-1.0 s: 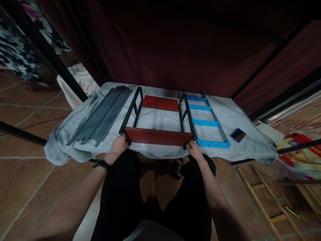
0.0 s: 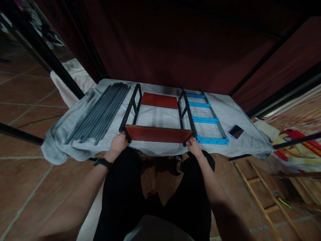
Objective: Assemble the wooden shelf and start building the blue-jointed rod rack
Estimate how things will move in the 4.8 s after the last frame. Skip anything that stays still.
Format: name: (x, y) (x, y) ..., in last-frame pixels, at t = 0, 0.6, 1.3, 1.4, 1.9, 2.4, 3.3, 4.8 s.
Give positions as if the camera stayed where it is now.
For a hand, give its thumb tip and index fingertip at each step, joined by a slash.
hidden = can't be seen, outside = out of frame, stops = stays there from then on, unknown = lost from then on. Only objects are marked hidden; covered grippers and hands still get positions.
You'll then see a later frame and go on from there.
left hand: (126, 139)/(126, 138) (126, 138)/(125, 138) (125, 139)/(126, 138) (126, 139)/(126, 138) (126, 139)/(127, 140) (122, 123)/(119, 126) (122, 124)/(120, 127) (121, 122)/(119, 130)
right hand: (187, 143)/(186, 143) (188, 143)/(185, 140) (187, 143)/(186, 143) (187, 143)/(187, 142) (188, 141)/(188, 142) (197, 130)/(195, 132) (196, 130)/(196, 135) (196, 129)/(196, 135)

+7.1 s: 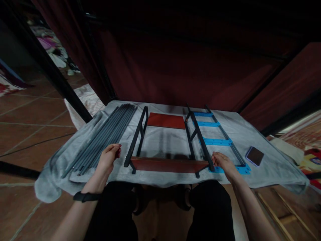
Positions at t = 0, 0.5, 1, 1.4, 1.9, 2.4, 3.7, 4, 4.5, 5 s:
left hand: (121, 146)/(120, 147) (136, 130)/(134, 132) (138, 128)/(137, 130) (135, 121)/(134, 124) (141, 120)/(142, 120) (141, 120)/(143, 122) stops
right hand: (212, 153)/(213, 159) (201, 138)/(200, 141) (195, 132)/(196, 132) (184, 108)/(182, 108) (164, 114)/(164, 115) (159, 115)/(162, 115) (159, 112)/(159, 110) (156, 113)/(156, 111) (152, 113)/(149, 109) (151, 113)/(143, 107)

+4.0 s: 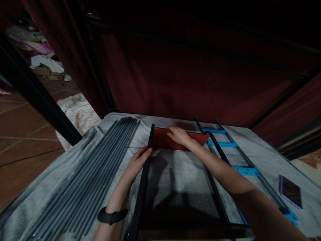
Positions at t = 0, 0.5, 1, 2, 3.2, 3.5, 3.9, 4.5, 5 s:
left hand: (153, 149)/(154, 150) (153, 149)/(154, 150) (154, 149)/(156, 149) (130, 163)/(132, 164) (146, 130)/(148, 128) (148, 130)/(148, 129) (152, 130)/(151, 129) (151, 130)/(148, 128) (152, 128)/(149, 131)
right hand: (168, 134)/(167, 131) (164, 134)/(159, 128) (162, 134)/(152, 126) stops

